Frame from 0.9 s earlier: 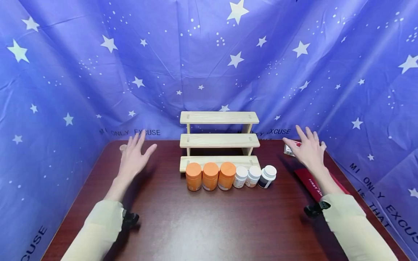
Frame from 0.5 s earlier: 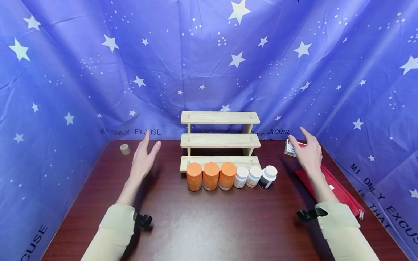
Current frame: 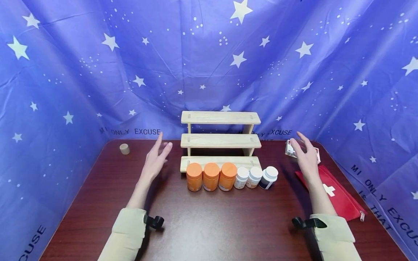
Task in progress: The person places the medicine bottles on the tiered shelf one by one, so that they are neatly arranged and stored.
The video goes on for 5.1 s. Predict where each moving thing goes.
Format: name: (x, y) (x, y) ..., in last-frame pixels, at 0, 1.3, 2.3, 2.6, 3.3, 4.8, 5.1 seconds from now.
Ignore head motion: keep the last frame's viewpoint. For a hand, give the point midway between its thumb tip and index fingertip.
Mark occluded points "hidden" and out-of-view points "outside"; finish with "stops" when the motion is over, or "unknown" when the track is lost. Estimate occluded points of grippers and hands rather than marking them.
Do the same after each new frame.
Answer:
white bottle with dark blue label: (268, 178) (268, 178) (268, 178) (268, 178) (268, 178) (276, 148) (268, 136)
left hand: (168, 137) (186, 140) stops
right hand: (299, 136) (277, 159) (273, 172) (272, 174) (272, 176) (282, 144) (274, 130)

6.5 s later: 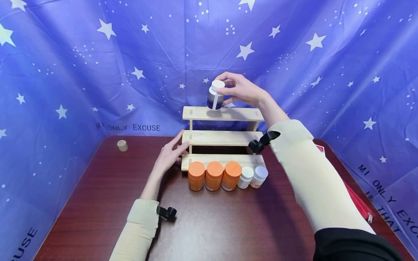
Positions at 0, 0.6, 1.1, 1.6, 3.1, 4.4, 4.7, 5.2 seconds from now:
white bottle with dark blue label: (216, 95) (210, 100) stops
right hand: (218, 87) (212, 91) (208, 94) (208, 95) (252, 121) (262, 157) (264, 161) (265, 169)

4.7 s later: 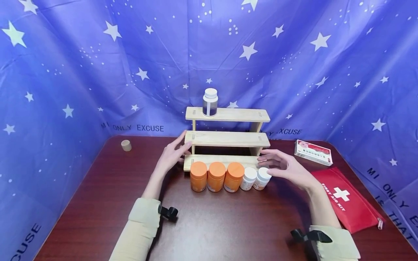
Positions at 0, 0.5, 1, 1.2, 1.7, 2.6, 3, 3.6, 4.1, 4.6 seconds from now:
white bottle with orange band: (263, 179) (263, 179) (262, 179) (262, 179) (262, 180) (266, 178) (269, 175) (272, 168) (273, 158) (268, 140)
right hand: (268, 163) (269, 171) (267, 175) (266, 176) (266, 176) (270, 174) (274, 171) (278, 165) (280, 152) (273, 133)

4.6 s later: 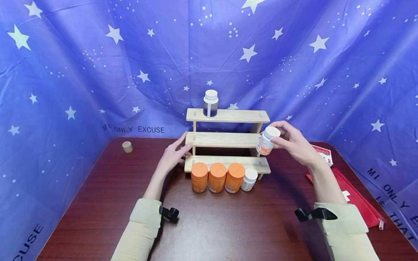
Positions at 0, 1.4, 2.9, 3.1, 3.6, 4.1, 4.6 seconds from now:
white bottle with orange band: (268, 141) (245, 103) (230, 105) stops
right hand: (273, 134) (247, 94) (231, 97) (231, 97) (231, 98) (231, 97) (235, 94)

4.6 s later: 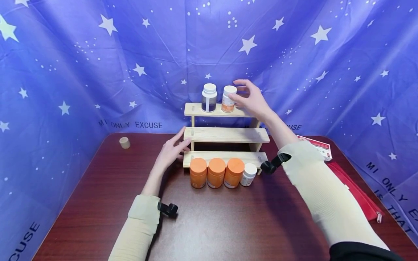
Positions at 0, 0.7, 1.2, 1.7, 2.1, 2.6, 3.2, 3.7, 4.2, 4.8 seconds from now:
small white medicine bottle: (249, 175) (249, 175) (249, 175) (249, 175) (249, 175) (249, 175) (249, 175) (249, 175) (249, 175) (256, 170)
right hand: (234, 88) (248, 100) (257, 120) (259, 140) (259, 151) (254, 161) (252, 172) (250, 173) (251, 173) (261, 165)

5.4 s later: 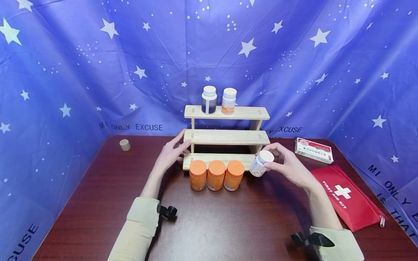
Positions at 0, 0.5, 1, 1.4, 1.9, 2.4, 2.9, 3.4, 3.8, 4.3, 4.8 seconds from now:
small white medicine bottle: (261, 164) (264, 158) (265, 152) (264, 141) (266, 129) (261, 109) (255, 100) (251, 100) stops
right hand: (268, 159) (270, 153) (271, 146) (269, 135) (269, 121) (264, 102) (257, 91) (253, 90) stops

